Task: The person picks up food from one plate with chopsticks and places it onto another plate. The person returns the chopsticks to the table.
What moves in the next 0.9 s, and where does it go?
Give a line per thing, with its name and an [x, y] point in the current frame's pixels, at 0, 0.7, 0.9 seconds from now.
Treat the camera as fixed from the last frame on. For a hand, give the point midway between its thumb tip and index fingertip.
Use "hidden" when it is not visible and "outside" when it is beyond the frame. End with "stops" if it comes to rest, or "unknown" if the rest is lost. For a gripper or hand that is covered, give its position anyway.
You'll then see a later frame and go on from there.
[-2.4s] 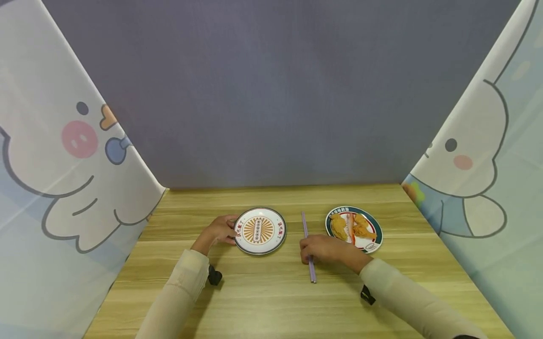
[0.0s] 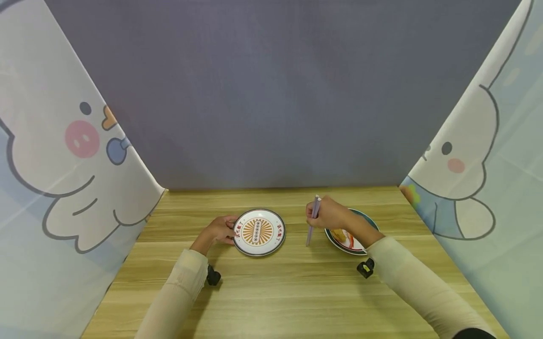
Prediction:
pair of purple chopsticks: [313, 219] [323, 208] [332, 203]
right hand: [312, 225] [317, 207] [324, 200]

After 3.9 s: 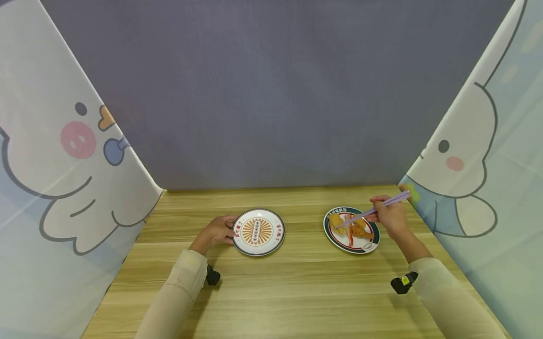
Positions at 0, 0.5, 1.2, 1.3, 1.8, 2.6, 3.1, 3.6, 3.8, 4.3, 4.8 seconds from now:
pair of purple chopsticks: [373, 211] [374, 207] [348, 206] [343, 205] [326, 205] [306, 210] [305, 211] [310, 207] [313, 206] [324, 204] [337, 201]
fried chicken piece: [336, 225] [334, 218] [312, 217] [309, 217] [292, 217] [275, 222] stops
right hand: [377, 202] [375, 199] [350, 197] [347, 196] [329, 196] [306, 202] [304, 202] [310, 199] [313, 197] [325, 195] [338, 192]

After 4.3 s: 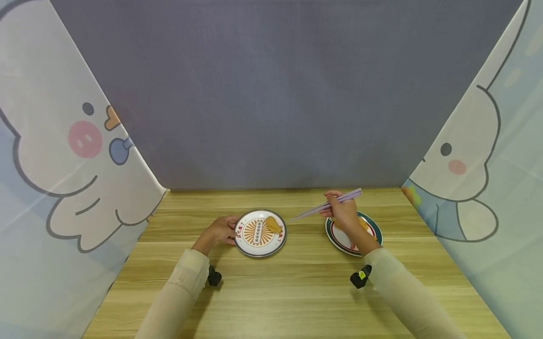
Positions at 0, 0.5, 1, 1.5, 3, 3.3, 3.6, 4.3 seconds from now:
pair of purple chopsticks: [327, 205] [339, 203] [352, 204] [364, 206] [371, 211] [373, 210] [374, 210] [378, 207]
right hand: [327, 197] [341, 194] [354, 195] [366, 197] [372, 203] [375, 203] [377, 203] [381, 199]

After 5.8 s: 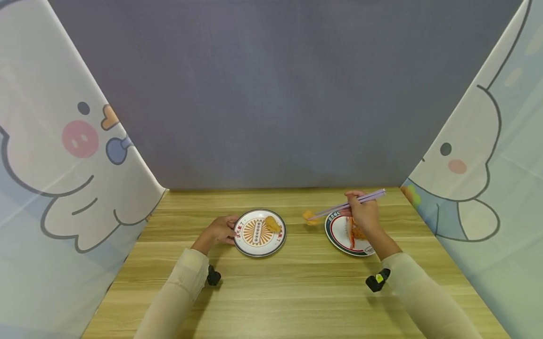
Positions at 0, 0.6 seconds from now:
pair of purple chopsticks: [348, 205] [337, 206]

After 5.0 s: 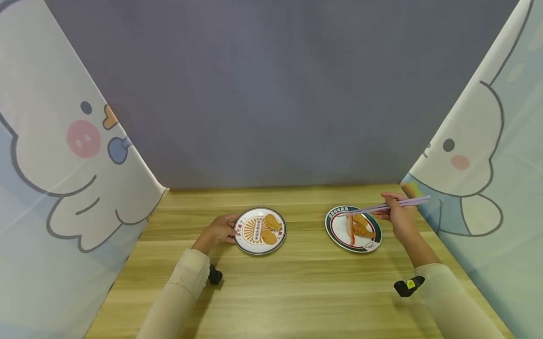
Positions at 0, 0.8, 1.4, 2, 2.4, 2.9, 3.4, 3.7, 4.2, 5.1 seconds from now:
pair of purple chopsticks: [389, 206] [406, 216] [401, 218] [406, 218] [409, 216] [402, 213] [389, 209] [380, 207] [369, 206] [344, 203]
fried chicken drumstick: [362, 232] [362, 232] [360, 228] [362, 223] [361, 220] [356, 215] [345, 212] [338, 211] [330, 210] [308, 208]
right hand: [388, 197] [406, 204] [403, 210] [411, 208] [412, 206] [407, 202] [393, 200] [385, 198] [374, 195] [350, 192]

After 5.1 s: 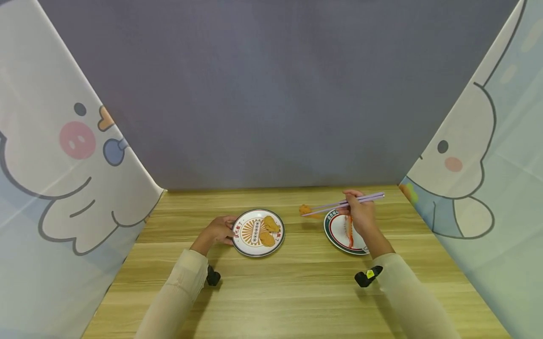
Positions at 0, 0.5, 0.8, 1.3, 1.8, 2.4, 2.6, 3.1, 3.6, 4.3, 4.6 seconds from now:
pair of purple chopsticks: [343, 204] [331, 207] [323, 207] [312, 206] [298, 210] [290, 210] [286, 210] [280, 213] [279, 215] [287, 212] [293, 211]
fried chicken drumstick: [306, 210] [295, 211] [289, 212] [279, 213] [267, 217] [258, 216] [255, 217] [250, 219] stops
right hand: [348, 194] [335, 196] [327, 196] [314, 196] [300, 200] [292, 200] [288, 200] [280, 203] [280, 205] [290, 202] [296, 201]

